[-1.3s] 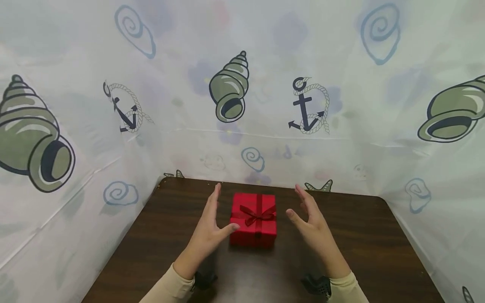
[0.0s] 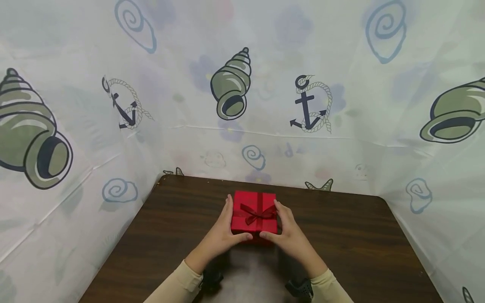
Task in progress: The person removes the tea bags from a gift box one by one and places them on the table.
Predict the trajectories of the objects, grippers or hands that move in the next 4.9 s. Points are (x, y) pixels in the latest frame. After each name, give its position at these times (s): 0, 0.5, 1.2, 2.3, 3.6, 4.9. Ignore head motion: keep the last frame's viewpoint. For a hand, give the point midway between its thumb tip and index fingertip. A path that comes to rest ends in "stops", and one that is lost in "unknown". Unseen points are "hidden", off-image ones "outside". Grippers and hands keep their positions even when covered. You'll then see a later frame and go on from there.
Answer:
red gift box lid with bow: (254, 213) (255, 212) (254, 212) (254, 212) (251, 204) (214, 208)
left hand: (236, 213) (237, 216) (235, 216) (236, 214) (232, 209) (191, 216)
right hand: (261, 216) (260, 217) (263, 219) (263, 219) (262, 213) (230, 219)

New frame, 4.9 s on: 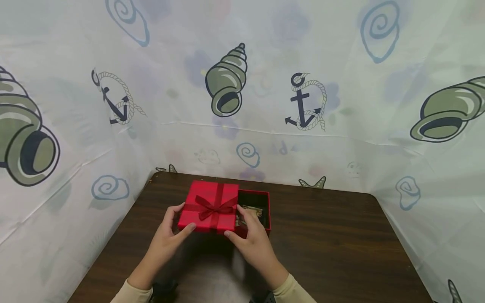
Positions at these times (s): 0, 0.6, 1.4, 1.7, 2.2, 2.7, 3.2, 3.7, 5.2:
red gift box lid with bow: (209, 206) (197, 205) (190, 207) (188, 211) (190, 213) (193, 214) (195, 211) stops
left hand: (186, 214) (171, 211) (165, 213) (164, 217) (167, 220) (171, 221) (172, 219) (173, 220) (169, 216)
right hand: (225, 217) (210, 216) (199, 221) (198, 227) (200, 234) (199, 232) (194, 238) (196, 235) (208, 223)

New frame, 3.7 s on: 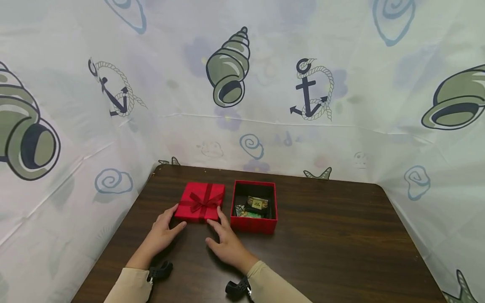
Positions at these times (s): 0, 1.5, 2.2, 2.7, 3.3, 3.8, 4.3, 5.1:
left hand: (177, 213) (173, 210) (202, 190) (240, 193) (240, 198) stops
right hand: (200, 228) (212, 217) (250, 190) (254, 188) (250, 189) (244, 190) (242, 196) (241, 204)

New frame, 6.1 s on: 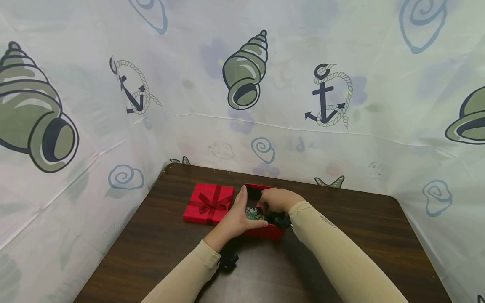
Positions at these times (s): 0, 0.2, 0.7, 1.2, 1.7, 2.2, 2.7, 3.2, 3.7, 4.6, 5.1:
black tea bag with yellow label: hidden (265, 213) (270, 208) (265, 202) (273, 198) (278, 203) (288, 202) (302, 200) (313, 211) (309, 206) (309, 202)
right hand: (261, 211) (259, 209) (258, 195) (260, 192) (273, 197) (278, 207) (283, 209) (300, 207) (310, 213) (305, 212) (303, 213)

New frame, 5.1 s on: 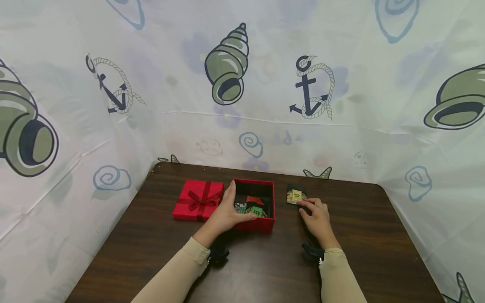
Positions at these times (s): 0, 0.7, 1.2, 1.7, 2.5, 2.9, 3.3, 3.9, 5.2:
right hand: (292, 205) (292, 205) (297, 203) (288, 199) (246, 205) (242, 199) (236, 194) (239, 202) (234, 199)

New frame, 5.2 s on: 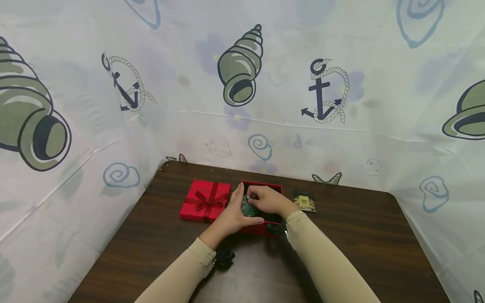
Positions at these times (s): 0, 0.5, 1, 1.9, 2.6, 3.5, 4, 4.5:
black tea bag with teal label: (249, 207) (250, 201) (256, 195) (262, 204) (274, 202) (335, 201) (333, 205) (325, 206)
right hand: (242, 202) (242, 194) (251, 181) (260, 202) (275, 204) (335, 200) (331, 202) (324, 203)

